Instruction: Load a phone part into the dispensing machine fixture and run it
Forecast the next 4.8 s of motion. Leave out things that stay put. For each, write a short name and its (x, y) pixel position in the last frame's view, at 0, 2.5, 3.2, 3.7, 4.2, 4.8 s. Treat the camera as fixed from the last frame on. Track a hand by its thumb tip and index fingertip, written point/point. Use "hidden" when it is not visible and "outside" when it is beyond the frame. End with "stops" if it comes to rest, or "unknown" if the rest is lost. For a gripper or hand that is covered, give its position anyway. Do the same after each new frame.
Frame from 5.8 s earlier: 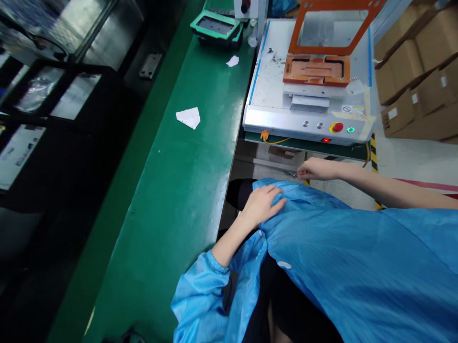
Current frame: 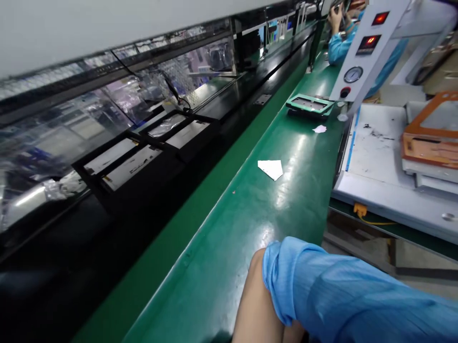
translucent glue syringe: (342, 119) (342, 119) (342, 119) (339, 114) (336, 110) (322, 116)

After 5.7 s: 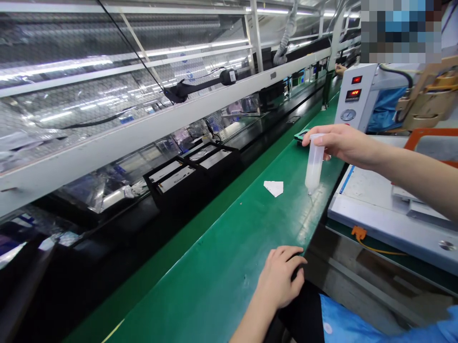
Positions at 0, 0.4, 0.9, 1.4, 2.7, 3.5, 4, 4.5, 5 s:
translucent glue syringe: (314, 164) (296, 152) (292, 146) (288, 153) (284, 119) (261, 152) (297, 170) (340, 145) (338, 144)
right hand: (308, 145)/(303, 147) (308, 136)/(308, 142) (306, 128)/(306, 135) (302, 141)/(304, 138) (294, 136)/(305, 135) (273, 157)/(280, 146) (297, 171)/(301, 169) (335, 157)/(344, 152) (321, 160)/(332, 149)

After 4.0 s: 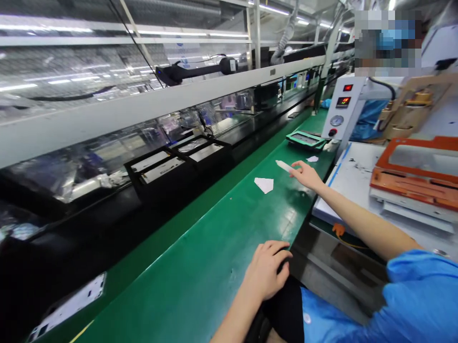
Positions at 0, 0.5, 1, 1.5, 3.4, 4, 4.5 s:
translucent glue syringe: (288, 169) (328, 148) stops
silver phone frame plate: (72, 305) (72, 305) (72, 305) (72, 305) (401, 158) (421, 173) (418, 170)
left hand: (287, 265)/(295, 259) (286, 264)/(294, 260) (285, 264)/(293, 259) (295, 266)/(296, 255) (203, 225)/(200, 240) (244, 216)/(240, 229) (247, 217)/(239, 230)
right hand: (288, 170)/(291, 169) (322, 159)/(330, 155) (309, 161)/(320, 152) (241, 187)/(242, 181) (395, 178)/(403, 163) (414, 193)/(403, 173) (408, 190)/(398, 168)

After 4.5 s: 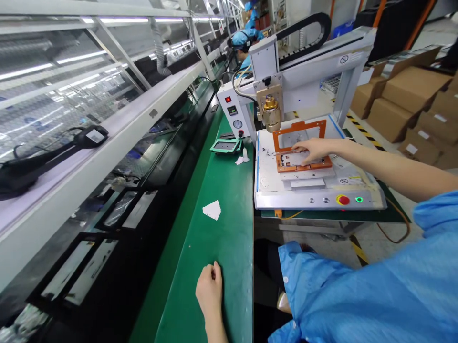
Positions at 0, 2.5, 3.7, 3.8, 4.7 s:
silver phone frame plate: (296, 159) (306, 143) stops
orange hinged fixture lid: (299, 134) hidden (308, 147) stops

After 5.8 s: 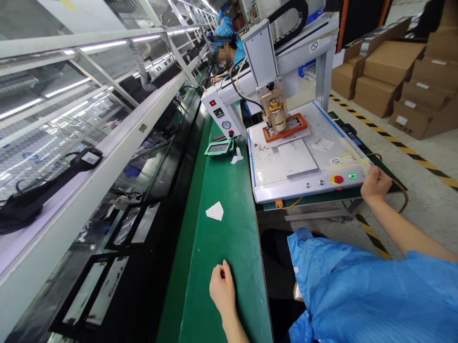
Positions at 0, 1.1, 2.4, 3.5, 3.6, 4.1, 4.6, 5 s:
orange hinged fixture lid: (286, 128) (286, 128) (286, 128) (286, 128) (286, 128) (286, 128) (294, 147) (289, 148)

